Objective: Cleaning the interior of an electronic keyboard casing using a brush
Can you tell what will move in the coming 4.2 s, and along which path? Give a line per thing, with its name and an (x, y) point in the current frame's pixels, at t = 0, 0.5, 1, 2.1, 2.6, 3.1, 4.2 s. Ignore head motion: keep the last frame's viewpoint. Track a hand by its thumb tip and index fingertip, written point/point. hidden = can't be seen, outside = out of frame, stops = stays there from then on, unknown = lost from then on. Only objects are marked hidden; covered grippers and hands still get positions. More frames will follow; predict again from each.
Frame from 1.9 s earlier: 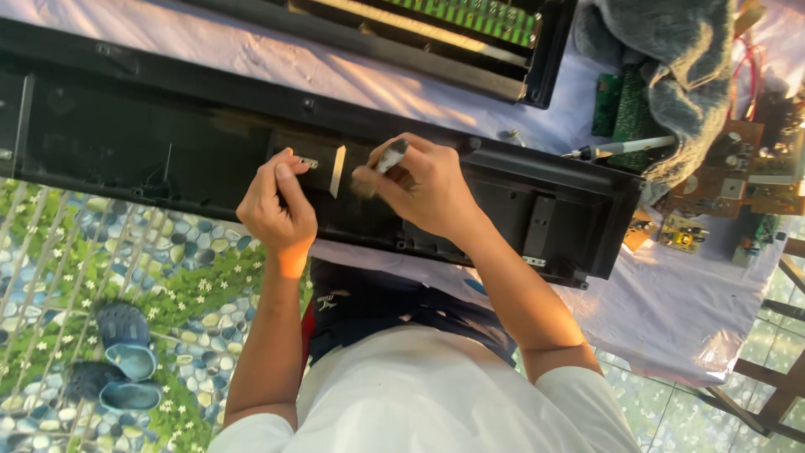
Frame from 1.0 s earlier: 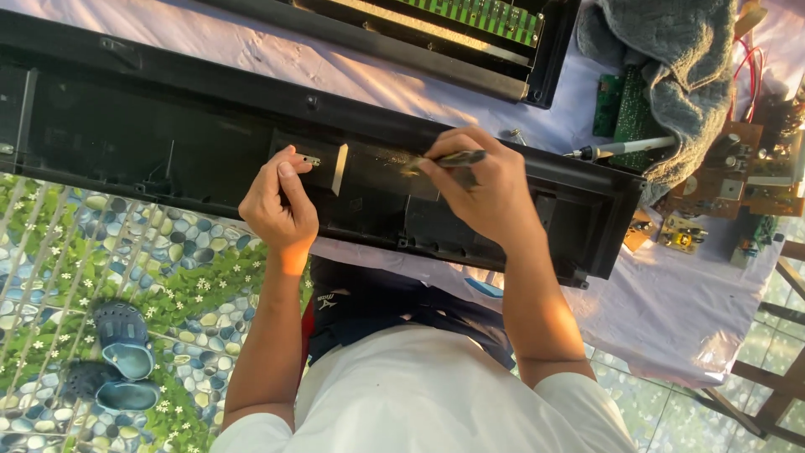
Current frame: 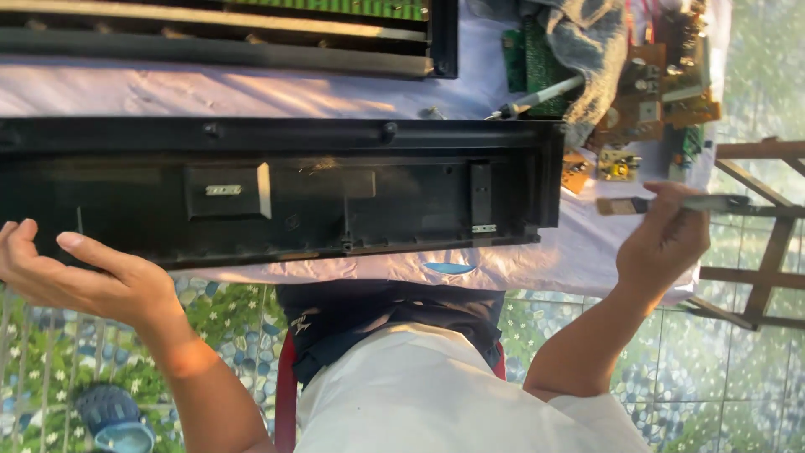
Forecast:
long black plastic keyboard casing: (233, 189) (245, 184) (211, 186) (220, 207) stops
small paintbrush: (670, 204) (553, 188) (528, 165) (434, 196) (454, 168) (410, 176) (384, 174)
left hand: (54, 246)/(40, 225) (101, 228)/(148, 213) (103, 240)/(155, 233) (107, 270)/(162, 254) stops
right hand: (675, 193)/(651, 186) (549, 181)/(542, 182) (522, 155)/(519, 156) (425, 192)/(421, 200) (443, 167)/(443, 173) (403, 165)/(397, 177) (374, 175)/(390, 184)

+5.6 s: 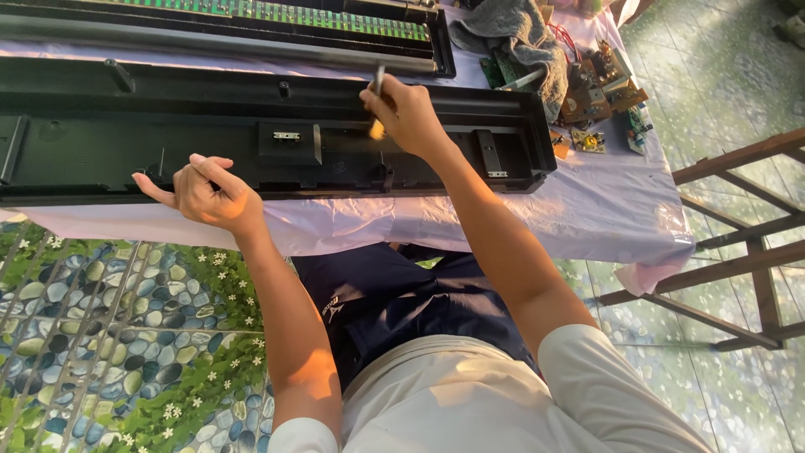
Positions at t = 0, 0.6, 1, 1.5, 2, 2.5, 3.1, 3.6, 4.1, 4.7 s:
small paintbrush: (377, 101) (376, 94) (370, 95) (384, 109) (360, 98) (348, 93) (341, 106) (321, 120) (337, 128) (362, 113)
right hand: (365, 96)/(371, 101) (364, 90)/(381, 104) (362, 92)/(363, 98) (373, 106)/(376, 111) (349, 95)/(351, 103) (339, 90)/(339, 94) (329, 103)/(327, 115) (308, 112)/(300, 122) (327, 127)/(326, 141) (353, 117)/(351, 122)

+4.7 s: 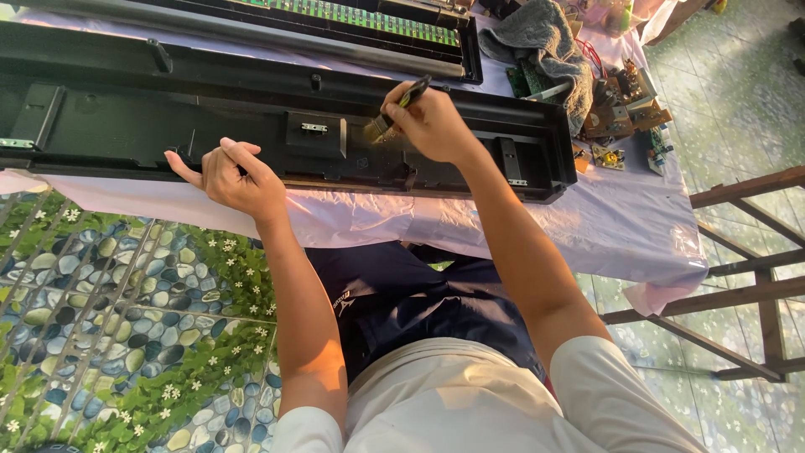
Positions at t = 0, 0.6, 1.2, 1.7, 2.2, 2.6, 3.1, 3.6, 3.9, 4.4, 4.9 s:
small paintbrush: (396, 109) (398, 115) (400, 127) (387, 99) (391, 95) (402, 92) (398, 87) (398, 102) (401, 104) (413, 119) (422, 113)
right hand: (387, 113)/(384, 118) (393, 115)/(394, 115) (394, 132)/(388, 128) (380, 99)/(382, 98) (385, 93)/(389, 91) (395, 85)/(407, 92) (390, 81)/(399, 80) (393, 97)/(399, 99) (391, 97)/(398, 98) (411, 120)/(407, 119) (417, 115)/(409, 111)

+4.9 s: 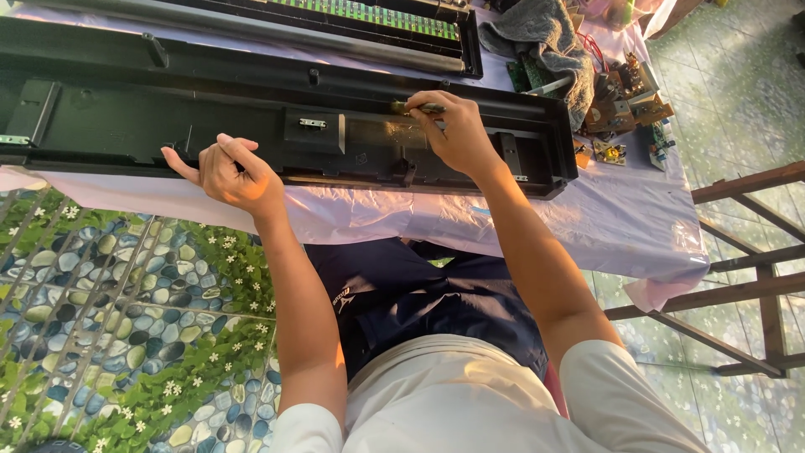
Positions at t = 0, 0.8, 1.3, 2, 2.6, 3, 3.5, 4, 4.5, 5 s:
small paintbrush: (419, 108) (422, 115) (446, 118) (472, 123) (487, 116) (476, 125) (440, 123) (432, 126) (435, 103) (432, 108)
right hand: (414, 110)/(406, 107) (419, 114)/(415, 112) (444, 116)/(442, 117) (462, 119)/(465, 122) (476, 107)/(497, 124) (465, 113)/(481, 126) (429, 115)/(436, 121) (415, 127)/(427, 134) (422, 99)/(427, 105) (421, 103)/(426, 108)

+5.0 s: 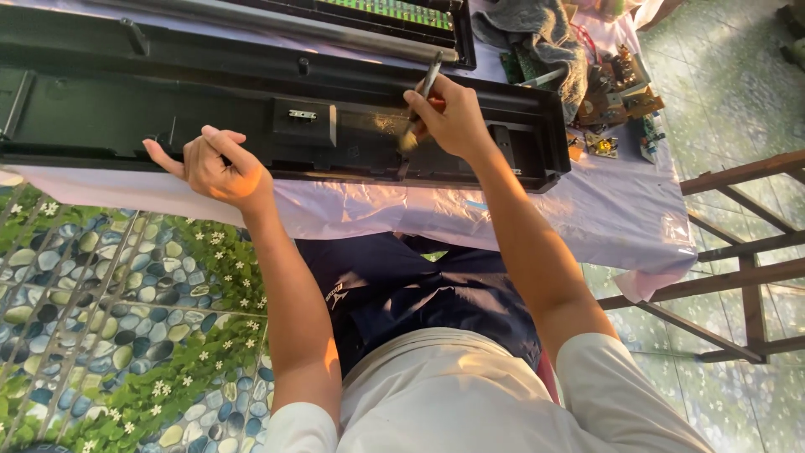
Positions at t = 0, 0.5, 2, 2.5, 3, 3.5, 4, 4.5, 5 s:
long black plastic keyboard casing: (302, 115) (297, 117) (296, 119) (297, 116) (298, 117) (297, 118) (299, 117) (352, 90) (362, 105)
small paintbrush: (421, 101) (426, 85) (395, 97) (398, 98) (400, 101) (417, 90) (437, 75) (520, 60) (564, 117)
left hand: (202, 133)/(245, 146) (198, 137)/(242, 151) (197, 139)/(242, 149) (198, 137)/(242, 149) (198, 137)/(243, 148) (198, 138)/(242, 149) (205, 135)/(246, 146) (238, 54)/(203, 17) (323, 29)/(290, 75)
right hand: (410, 96)/(416, 101) (416, 81)/(414, 86) (390, 99)/(384, 103) (395, 101)/(389, 105) (397, 101)/(390, 100) (410, 96)/(404, 90) (438, 92)/(433, 67) (533, 57)/(522, 40) (553, 94)/(553, 80)

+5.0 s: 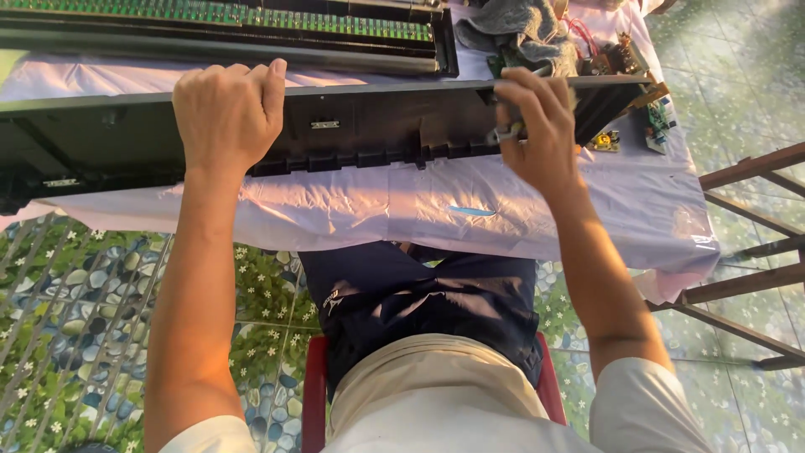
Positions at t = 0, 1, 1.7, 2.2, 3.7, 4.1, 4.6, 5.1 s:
small paintbrush: (513, 123) (432, 146) (440, 154) (437, 148) (426, 148) (420, 158) (426, 155) (437, 153)
left hand: (277, 63)/(255, 106) (267, 48)/(253, 101) (262, 56)/(251, 102) (258, 64)/(254, 100) (258, 77)/(255, 107) (258, 75)/(254, 105) stops
right hand: (501, 102)/(497, 89) (421, 152)/(421, 149) (425, 144)/(431, 160) (415, 135)/(426, 147) (415, 130)/(427, 156) (404, 144)/(411, 162) (412, 140)/(434, 165) (423, 139)/(431, 160)

